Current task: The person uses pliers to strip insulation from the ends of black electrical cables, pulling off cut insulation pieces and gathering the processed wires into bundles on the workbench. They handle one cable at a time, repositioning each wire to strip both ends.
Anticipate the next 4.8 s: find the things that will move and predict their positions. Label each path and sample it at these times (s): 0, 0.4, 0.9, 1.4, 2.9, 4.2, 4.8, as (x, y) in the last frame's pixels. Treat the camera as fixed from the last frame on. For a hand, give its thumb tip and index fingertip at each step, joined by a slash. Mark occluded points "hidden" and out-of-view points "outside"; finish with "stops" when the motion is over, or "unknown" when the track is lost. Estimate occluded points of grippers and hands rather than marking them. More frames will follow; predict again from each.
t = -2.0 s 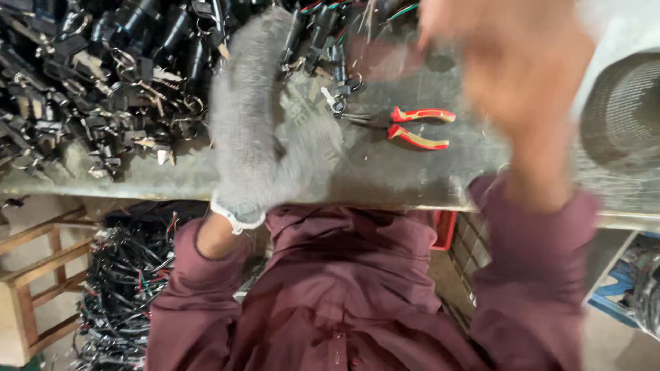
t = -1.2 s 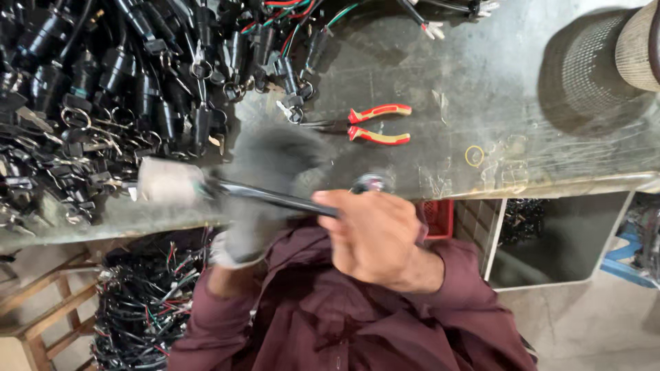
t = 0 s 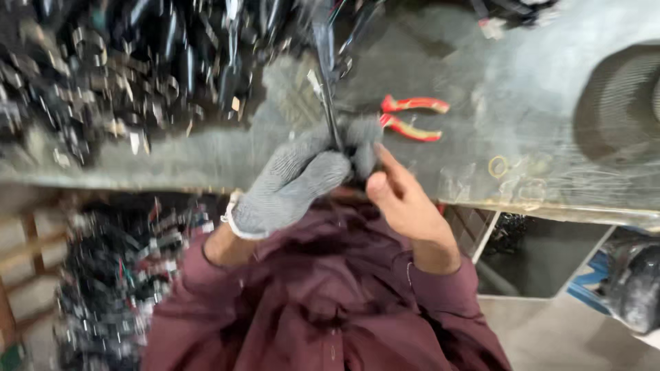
red and yellow needle-nose pliers: (386, 113) (386, 113) (386, 113) (386, 113) (383, 114) (367, 170) (369, 184)
black cable with ignition switch: (333, 129) (280, 153) (285, 142) (306, 128) (310, 107) (382, 129) (400, 126)
left hand: (342, 168)/(359, 143) (349, 183)/(347, 157) (365, 184)/(349, 121) (351, 189)/(352, 156) (312, 132)/(318, 122) (347, 194)/(339, 132) (339, 188)/(340, 141)
right hand: (374, 168)/(358, 140) (374, 177)/(372, 147) (371, 171)/(374, 148) (380, 172)/(381, 145) (360, 138)/(394, 97) (353, 168)/(360, 151) (353, 190)/(371, 170)

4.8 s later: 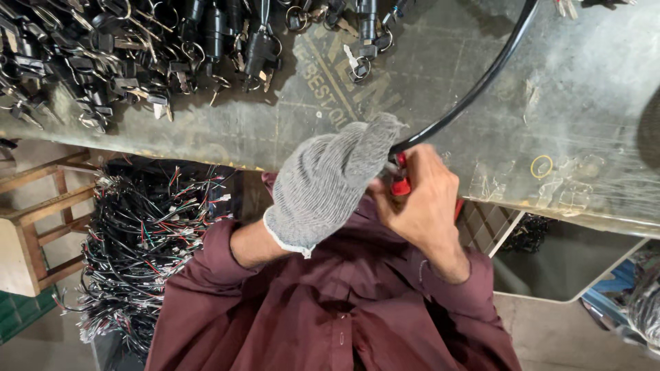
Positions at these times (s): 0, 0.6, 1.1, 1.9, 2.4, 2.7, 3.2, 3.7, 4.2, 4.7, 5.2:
red and yellow needle-nose pliers: (399, 175) (408, 176) (430, 102) stops
black cable with ignition switch: (449, 117) (459, 161) hidden hidden hidden hidden hidden hidden hidden hidden hidden
black cable with ignition switch: hidden hidden hidden (493, 137) (317, 252) (317, 172) (471, 280) (348, 146) (288, 171) (348, 151) (369, 172)
left hand: (370, 180)/(378, 130) (367, 197)/(382, 148) (138, 28)/outside (421, 226)/(434, 212) (359, 175)/(380, 159) (326, 178)/(318, 161) (407, 284)/(417, 278) (346, 179)/(365, 159) (362, 204)/(349, 171) (368, 243)/(377, 188) (365, 261)/(367, 229)
right hand: (382, 180)/(405, 162) (377, 160)/(392, 142) unknown

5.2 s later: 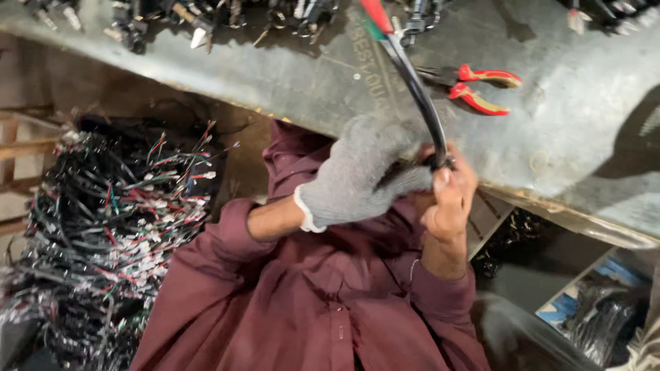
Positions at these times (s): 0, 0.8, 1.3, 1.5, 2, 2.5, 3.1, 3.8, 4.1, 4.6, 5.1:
red and yellow needle-nose pliers: (460, 82) (460, 82) (460, 82) (460, 82) (460, 82) (462, 83) (515, 148) (437, 137) (431, 138) (431, 155) (430, 136)
black cable with ignition switch: (426, 108) (433, 121) (558, 168) (567, 139) (464, 89) (478, 68) (491, 76) (507, 88) (500, 83) (500, 93) (525, 125)
left hand: (421, 181)/(427, 150) (422, 183)/(429, 173) (272, 108)/(229, 55) (250, 99)/(256, 48) (441, 181)/(467, 138) (422, 115)/(427, 113) (440, 100)/(454, 83) (435, 146)/(453, 82) (431, 143)/(445, 83) (398, 142)/(435, 94) (431, 162)/(471, 109)
right hand: (444, 175)/(431, 155) (400, 195)/(384, 163) (506, 189)/(466, 177) (504, 189)/(466, 173) (459, 189)/(463, 142) (446, 98)/(497, 59) (537, 137)/(525, 124) (423, 120)/(448, 112) (431, 131)/(445, 115) (426, 147)/(448, 138) (416, 122)/(441, 116)

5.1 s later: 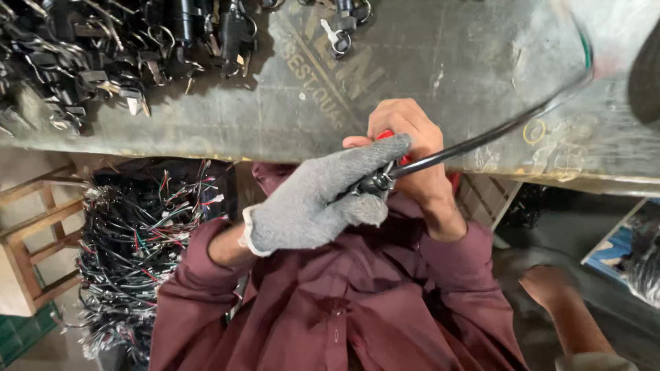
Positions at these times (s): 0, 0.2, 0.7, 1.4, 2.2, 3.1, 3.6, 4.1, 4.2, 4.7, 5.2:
red and yellow needle-nose pliers: (391, 144) (394, 153) (414, 81) (418, 77) stops
black cable with ignition switch: (464, 147) (458, 133) hidden hidden hidden hidden hidden hidden hidden hidden hidden
black cable with ignition switch: hidden hidden hidden (467, 70) (321, 185) (485, 205) (315, 131) (290, 147) (293, 140) (374, 65) (317, 152)
left hand: (372, 205)/(399, 142) (363, 200)/(382, 139) unknown
right hand: (364, 142)/(387, 133) (352, 141)/(381, 133) (435, 57)/(460, 14) (422, 139)/(411, 138) (333, 208)/(346, 189) outside (378, 148)/(391, 117) (393, 151)/(393, 123) (392, 153)/(392, 124) (393, 134)/(379, 129) (359, 163)/(354, 157)

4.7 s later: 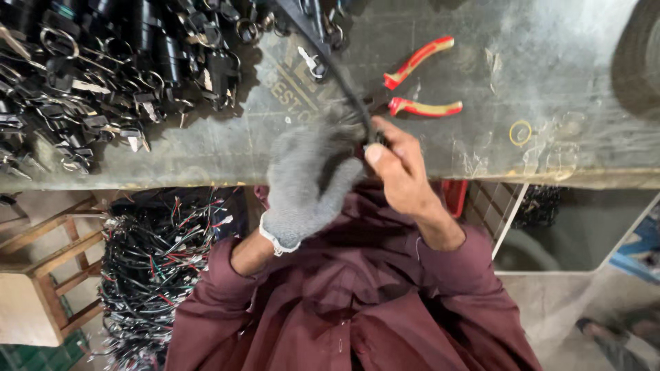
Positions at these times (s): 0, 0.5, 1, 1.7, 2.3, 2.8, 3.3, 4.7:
red and yellow needle-nose pliers: (393, 95) (393, 95) (393, 95) (403, 152) (379, 155) (388, 168) (376, 176) (383, 80)
black cable with ignition switch: (345, 88) (300, 174) (327, 84) (390, 110) (386, 125) (410, 123) (400, 116) hidden
left hand: (354, 169)/(345, 145) (341, 195)/(350, 151) (335, 151)/(342, 121) (355, 187)/(352, 151) (356, 209)/(335, 129) (349, 192)/(337, 146) (337, 184)/(330, 132) (249, 127)/(207, 84)
right hand: (371, 151)/(359, 146) (344, 181)/(341, 174) (351, 145)/(353, 128) (376, 144)/(377, 126) (353, 157)/(366, 137) (363, 158)/(384, 153) (354, 174)/(366, 158) outside

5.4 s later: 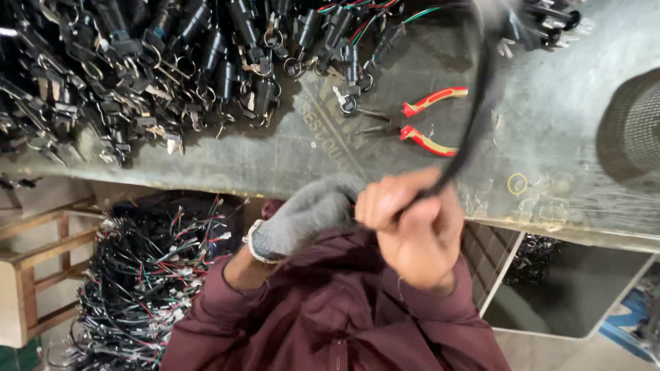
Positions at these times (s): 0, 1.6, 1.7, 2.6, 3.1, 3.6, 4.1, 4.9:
red and yellow needle-nose pliers: (406, 122) (406, 122) (406, 122) (406, 122) (406, 122) (406, 122) (404, 134) (444, 175)
black cable with ignition switch: (445, 177) (378, 151) (356, 136) (290, 214) (296, 194) (288, 244) (266, 186) (275, 220)
left hand: (348, 211)/(368, 200) (362, 185)/(377, 193) (354, 177)/(369, 172) (380, 207)/(374, 183) (368, 207)/(376, 167) (363, 196)/(373, 164) (357, 179)/(360, 155) (369, 195)/(376, 167)
right hand: (430, 206)/(401, 201) (510, 153)/(493, 124) (378, 193)/(375, 153) (386, 192)/(388, 165) (382, 189)/(378, 166) (381, 184)/(377, 177) (384, 151)/(412, 112) (453, 155)/(466, 151)

